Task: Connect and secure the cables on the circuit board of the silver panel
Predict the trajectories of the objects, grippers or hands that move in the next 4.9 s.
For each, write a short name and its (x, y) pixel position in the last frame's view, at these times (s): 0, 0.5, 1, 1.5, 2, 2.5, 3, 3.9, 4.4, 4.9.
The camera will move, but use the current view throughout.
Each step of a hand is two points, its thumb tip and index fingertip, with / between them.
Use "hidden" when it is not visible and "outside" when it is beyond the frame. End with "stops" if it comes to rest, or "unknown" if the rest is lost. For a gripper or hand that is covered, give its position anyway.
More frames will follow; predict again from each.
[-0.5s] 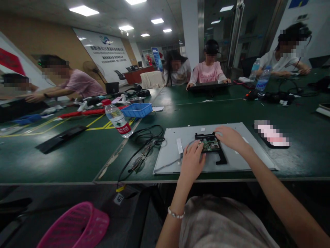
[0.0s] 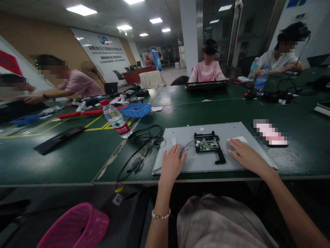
short white tape strip: (242, 139) (242, 139) (242, 139) (242, 139) (242, 139) (242, 139) (242, 139) (242, 139) (232, 140) (236, 139)
small white tape piece: (202, 129) (202, 129) (202, 129) (202, 129) (202, 129) (201, 128) (198, 135) stops
left hand: (186, 153)/(183, 146) (187, 151)/(184, 145) (204, 153)/(201, 143) (203, 155)/(201, 143) (203, 155)/(202, 144) (203, 155)/(201, 143) (203, 155)/(202, 143) (203, 154)/(201, 142) (203, 154)/(202, 143) (214, 152)/(215, 142)
right hand: (230, 152)/(227, 142) (233, 151)/(230, 141) (230, 151)/(228, 142) (206, 134)/(204, 130) (201, 132)/(201, 130) (201, 129)/(201, 130) (200, 135)/(199, 135) (228, 135)/(225, 132) (238, 142)/(234, 140) (236, 141)/(234, 139)

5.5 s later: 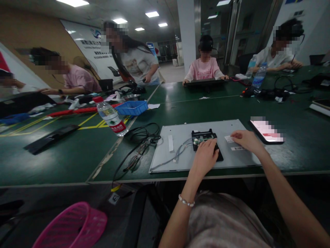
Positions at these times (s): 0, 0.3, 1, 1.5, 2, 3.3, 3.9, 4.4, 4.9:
long white tape strip: (171, 143) (171, 143) (171, 143) (171, 142) (172, 150) hidden (187, 159) (187, 159) (179, 148)
short white tape strip: (229, 138) (221, 142) hidden hidden (219, 143) (219, 143) (219, 143) (219, 143) (228, 138)
left hand: (217, 150)/(219, 141) (217, 149)/(218, 138) (215, 150)/(217, 141) (171, 151)/(173, 149) (175, 152)/(178, 148) (181, 152)/(182, 148) (182, 151)/(182, 145) (189, 158)/(188, 151) (177, 148)/(180, 145)
right hand: (233, 138)/(230, 137) (223, 141)/(221, 141) (221, 145)/(218, 145) (206, 146)/(201, 145) (179, 153)/(171, 145) (184, 176)/(182, 157) (196, 167)/(189, 158) (222, 146)/(217, 141) (231, 140)/(226, 138)

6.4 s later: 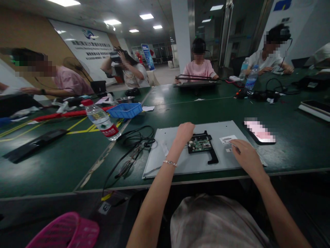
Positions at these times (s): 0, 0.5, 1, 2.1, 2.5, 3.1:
short white tape strip: (225, 140) (225, 140) (225, 140) (225, 140) (215, 145) hidden
left hand: (192, 129)/(193, 131) (195, 128)/(195, 130) (197, 141)/(196, 133) (200, 156)/(196, 142) (200, 155)/(196, 142) (217, 152)/(217, 148)
right hand: (234, 147)/(228, 143) (233, 147)/(228, 142) (236, 145)/(232, 139) (229, 142)/(226, 142) (217, 143)/(214, 144) (216, 145)/(213, 145)

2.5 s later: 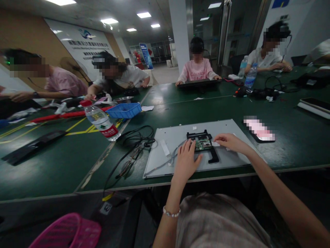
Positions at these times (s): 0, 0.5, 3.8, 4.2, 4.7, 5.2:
left hand: (200, 154)/(196, 142) (217, 151)/(217, 146) (329, 205)/(307, 196) (203, 148)/(201, 141) (200, 152)/(196, 142) (200, 152)/(196, 142)
right hand: (217, 142)/(214, 143) (216, 144)/(213, 144) (195, 130)/(195, 130) (196, 130)/(196, 130) (200, 126)/(199, 126) (202, 127)/(200, 128)

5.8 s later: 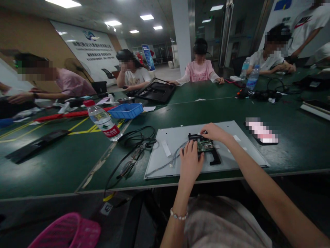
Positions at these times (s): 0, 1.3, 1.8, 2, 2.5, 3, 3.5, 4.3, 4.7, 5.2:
long white tape strip: (166, 148) (166, 148) (166, 152) (169, 151) (174, 150) (178, 158) (180, 160) (184, 165) (183, 160) (178, 151)
short white tape strip: (217, 146) (217, 146) (217, 146) (217, 146) (217, 146) (217, 146) (217, 146) (217, 146) (217, 146) (222, 142)
left hand: (201, 154)/(198, 142) (162, 159)/(166, 151) (162, 157)/(163, 147) (163, 156)/(164, 148) (174, 162)/(172, 150) (174, 164)/(179, 154) (176, 158)/(177, 153) (180, 158)/(177, 151) (186, 166)/(186, 157) (178, 160)/(183, 158)
right hand: (203, 134)/(200, 135) (169, 159)/(167, 157) (172, 151)/(171, 153) (178, 154)/(176, 155) (183, 159)/(179, 157) (183, 165)/(179, 163) (180, 180)/(177, 164) (198, 171)/(190, 161) (220, 149)/(216, 143) (224, 145)/(219, 143)

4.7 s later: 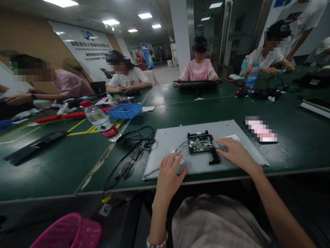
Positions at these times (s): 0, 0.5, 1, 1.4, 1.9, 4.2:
long white tape strip: (181, 161) (176, 152) (168, 148) (167, 146) (169, 150) (169, 150)
short white tape strip: (216, 145) (221, 141) (225, 140) stops
left hand: (184, 166)/(184, 157) (176, 161)/(181, 158) (170, 158)/(173, 155) (172, 157)/(174, 152) (199, 135)/(201, 132) (225, 238)/(242, 215)
right hand: (219, 148)/(214, 143) (223, 144)/(218, 143) (231, 146)/(226, 141) (220, 154)/(214, 149) (206, 155)/(202, 145) (207, 156)/(202, 145)

